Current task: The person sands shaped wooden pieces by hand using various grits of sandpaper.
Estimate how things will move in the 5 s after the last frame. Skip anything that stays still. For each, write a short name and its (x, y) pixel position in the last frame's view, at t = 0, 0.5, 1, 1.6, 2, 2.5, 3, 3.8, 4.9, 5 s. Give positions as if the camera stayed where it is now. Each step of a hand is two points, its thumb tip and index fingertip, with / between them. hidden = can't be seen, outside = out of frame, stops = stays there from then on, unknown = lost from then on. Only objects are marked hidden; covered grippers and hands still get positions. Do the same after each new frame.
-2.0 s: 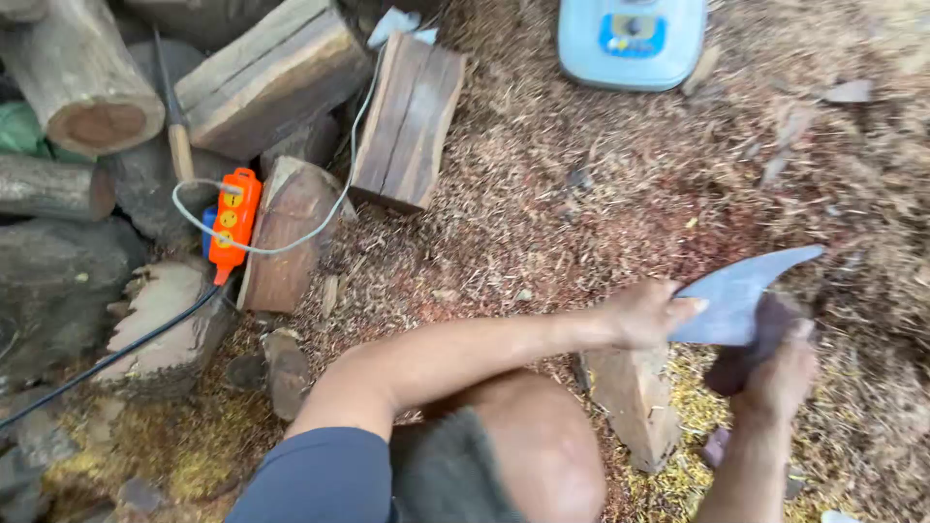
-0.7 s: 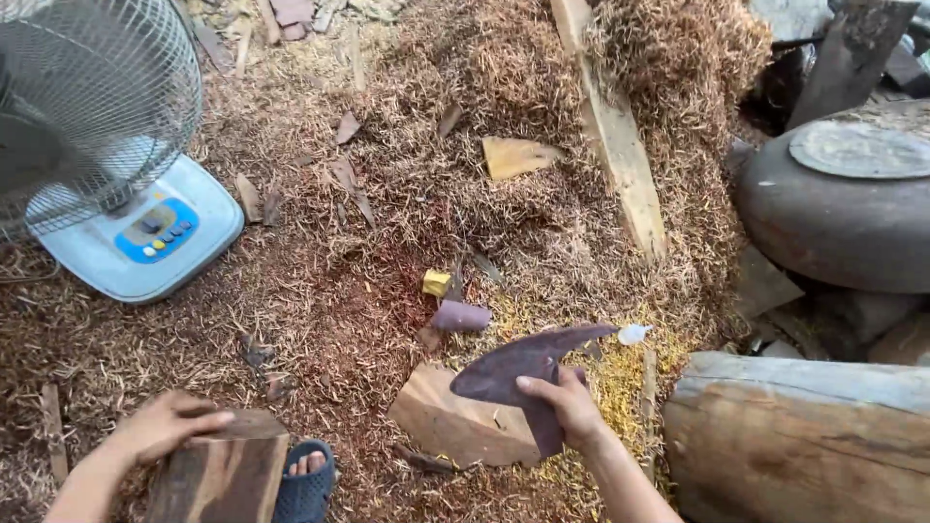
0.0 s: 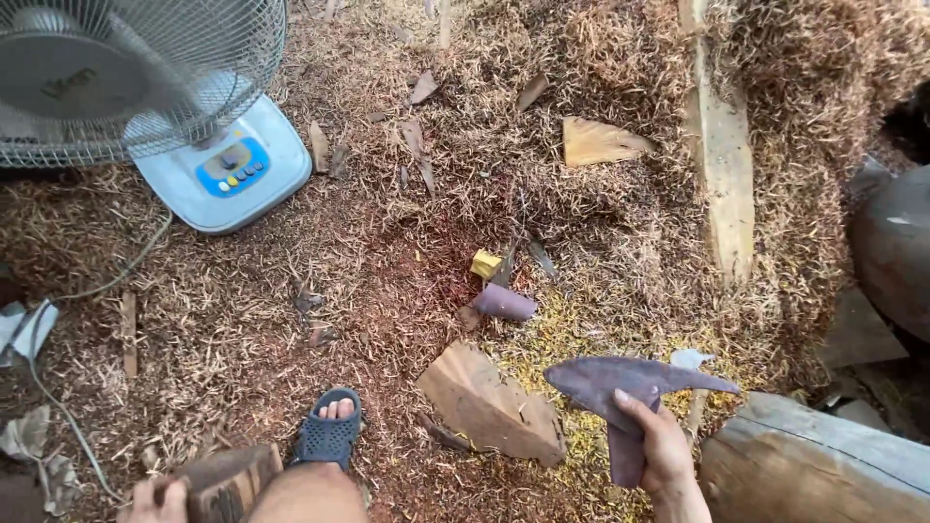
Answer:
dark purple fin-shaped wooden piece: (618, 384) (619, 377) (648, 424) (494, 502) outside (514, 507) (495, 494) (498, 517) (491, 482) (514, 486)
sandpaper sheet with blue-printed white backing: (629, 443) (624, 431) (624, 496) outside outside outside outside outside outside outside
right hand: (624, 393)/(620, 387) (623, 389)/(616, 388) (641, 434)/(637, 424) outside outside outside outside/(513, 514) outside outside/(501, 513) outside/(472, 521)

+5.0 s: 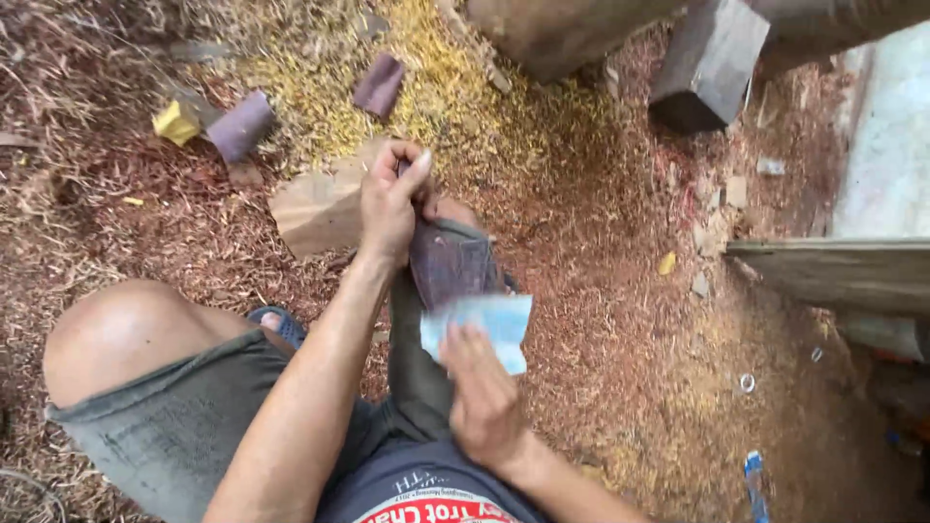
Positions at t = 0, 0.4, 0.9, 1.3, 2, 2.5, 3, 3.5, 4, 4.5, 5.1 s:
dark purple fin-shaped wooden piece: (443, 259) (443, 260) (451, 261) (448, 261) (453, 265) (444, 277) (440, 270) (425, 261) (418, 244) (435, 260) (427, 266)
sandpaper sheet with blue-printed white backing: (480, 328) (497, 308) (503, 306) (500, 305) (496, 346) (510, 262) (495, 328) (478, 275) (469, 274) (465, 329) (471, 323)
left hand: (425, 154)/(420, 161) (423, 145)/(421, 167) (426, 139)/(424, 163) (430, 142)/(427, 162) (432, 138)/(425, 161) (433, 141)/(430, 167) (427, 139)/(423, 166) (390, 124)/(427, 166) (377, 116)/(419, 159) (378, 119)/(420, 167) (415, 125)/(422, 171)
right hand: (475, 349)/(456, 312) (486, 323)/(471, 284) (488, 336)/(479, 298) (462, 339)/(468, 303) (479, 360)/(460, 334) (484, 298)/(481, 255) (476, 342)/(458, 306) (458, 321)/(437, 278) (448, 322)/(423, 280) (448, 342)/(417, 304) (453, 332)/(426, 298)

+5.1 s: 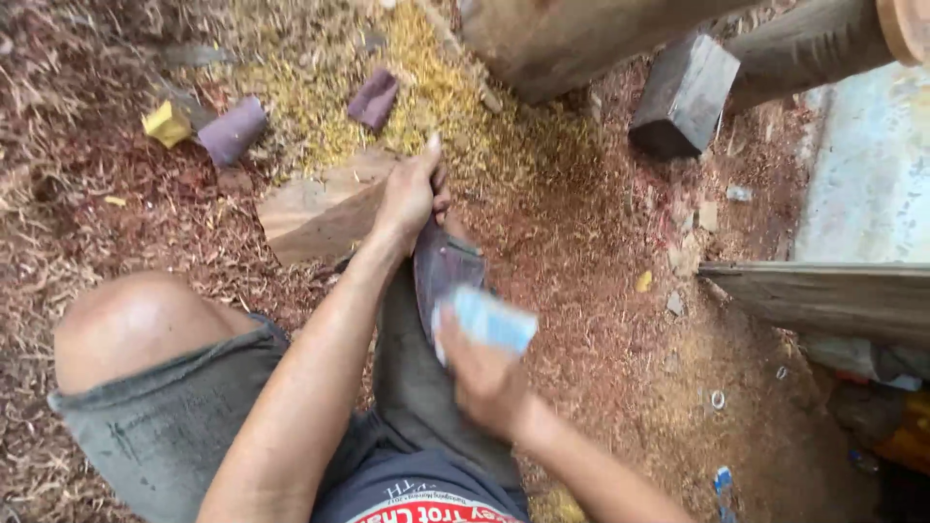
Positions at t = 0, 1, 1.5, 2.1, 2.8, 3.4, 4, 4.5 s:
dark purple fin-shaped wooden piece: (440, 269) (444, 276) (443, 279) (461, 287) (466, 279) (454, 282) (435, 315) (449, 326)
sandpaper sheet with blue-printed white backing: (485, 323) (490, 343) (507, 295) (583, 251) (551, 284) (539, 284) (539, 298) (533, 313)
left hand: (435, 135)/(439, 178) (439, 142)/(441, 181) (430, 137)/(436, 183) (427, 161)/(431, 193) (491, 282)/(445, 214) (478, 360)/(429, 260) (444, 322)/(422, 312) (463, 372)/(442, 329)
right hand: (467, 332)/(444, 297) (477, 351)/(463, 313) (481, 324)/(481, 281) (596, 262)/(595, 238) (558, 292)/(556, 275) (547, 290)/(546, 273) (529, 308)/(530, 281) (515, 332)/(504, 290)

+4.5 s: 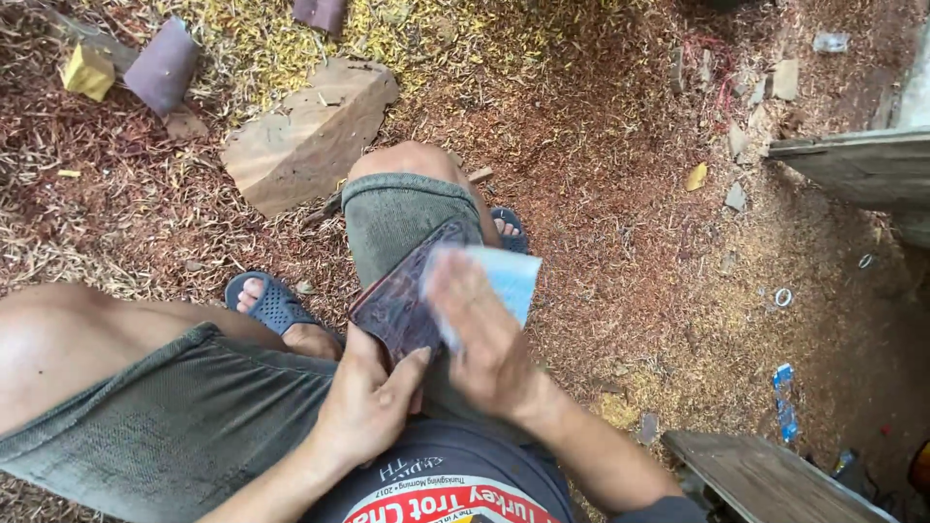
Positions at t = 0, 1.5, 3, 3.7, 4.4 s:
dark purple fin-shaped wooden piece: (403, 302) (393, 314) (397, 329) (416, 280) (386, 324)
sandpaper sheet with blue-printed white backing: (487, 288) (470, 254) (445, 250) (409, 370) (433, 240)
left hand: (419, 355)/(398, 305) (408, 397)/(391, 307) (360, 384)/(383, 303) (361, 380)/(383, 308) (375, 368)/(377, 288)
right hand: (471, 309)/(444, 267) (435, 305)/(399, 270) (431, 384)/(378, 351) (424, 372)/(380, 351) (437, 298)/(414, 258)

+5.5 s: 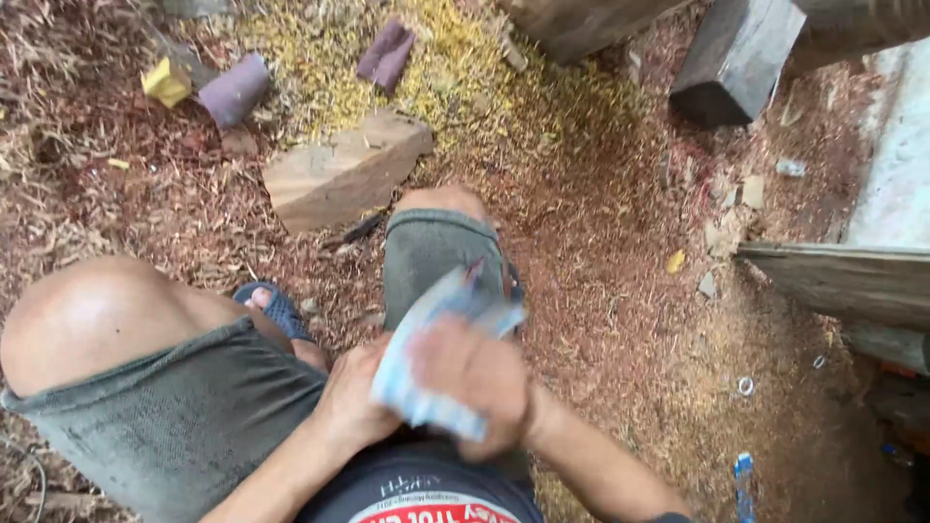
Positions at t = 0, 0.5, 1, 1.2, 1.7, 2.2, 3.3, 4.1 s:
dark purple fin-shaped wooden piece: hidden (439, 338) (433, 333) (407, 333) (435, 302) (391, 385) (425, 352) (433, 397)
sandpaper sheet with blue-printed white backing: (443, 349) (520, 243) (529, 250) (502, 254) (416, 379) (455, 312) (531, 219) (433, 326)
left hand: (413, 388)/(425, 324) (420, 374)/(428, 322) (411, 319)/(421, 376) (389, 317)/(395, 373) (391, 345)/(411, 363) (392, 351)/(401, 369) (397, 340)/(386, 414) (409, 386)/(420, 414)
right hand: (447, 388)/(426, 357) (533, 265)/(525, 241) (521, 293)/(513, 261) (469, 301)/(461, 256) (443, 336)/(422, 317) (455, 333)/(435, 309) (571, 258)/(523, 237) (503, 374)/(455, 351)

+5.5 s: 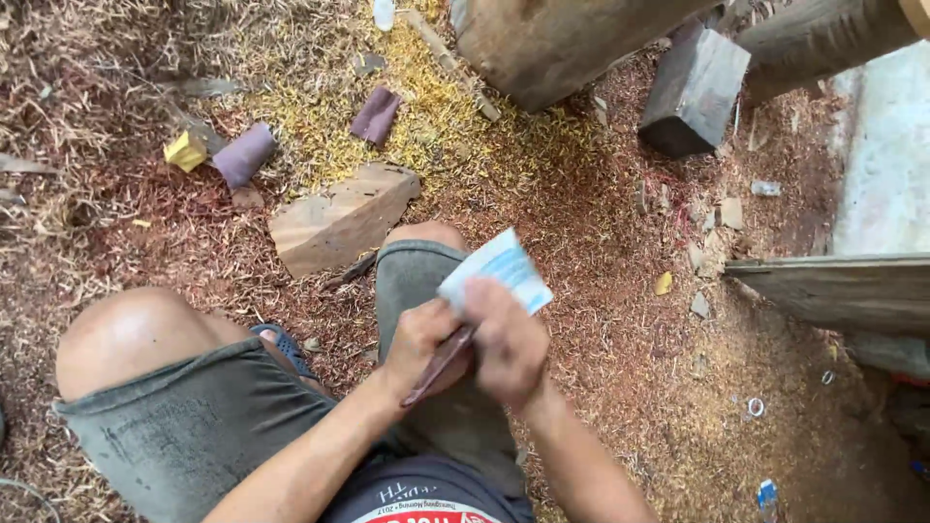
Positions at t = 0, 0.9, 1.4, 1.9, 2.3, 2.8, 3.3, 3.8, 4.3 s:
dark purple fin-shaped wooden piece: (439, 363) (483, 307) (451, 344) (438, 336) (418, 400) (436, 368) (415, 383) (415, 385) hidden
sandpaper sheet with blue-printed white backing: (496, 280) (431, 390) (494, 347) (560, 256) (470, 313) (535, 181) (575, 301) (501, 303) (435, 316)
left hand: (483, 326)/(486, 303) (472, 339)/(485, 307) (458, 303)/(462, 277) (455, 267)/(461, 282) (462, 276)/(459, 308) (454, 281)/(467, 332) (414, 383)/(419, 368) (429, 358)/(427, 330) (374, 330)/(412, 286)
right hand: (469, 350)/(448, 325) (449, 400)/(438, 369) (508, 370)/(504, 333) (528, 347)/(534, 313) (464, 359)/(453, 349) (525, 246)/(511, 225) (590, 334)/(587, 312) (461, 358)/(442, 329) (440, 364)/(402, 330)

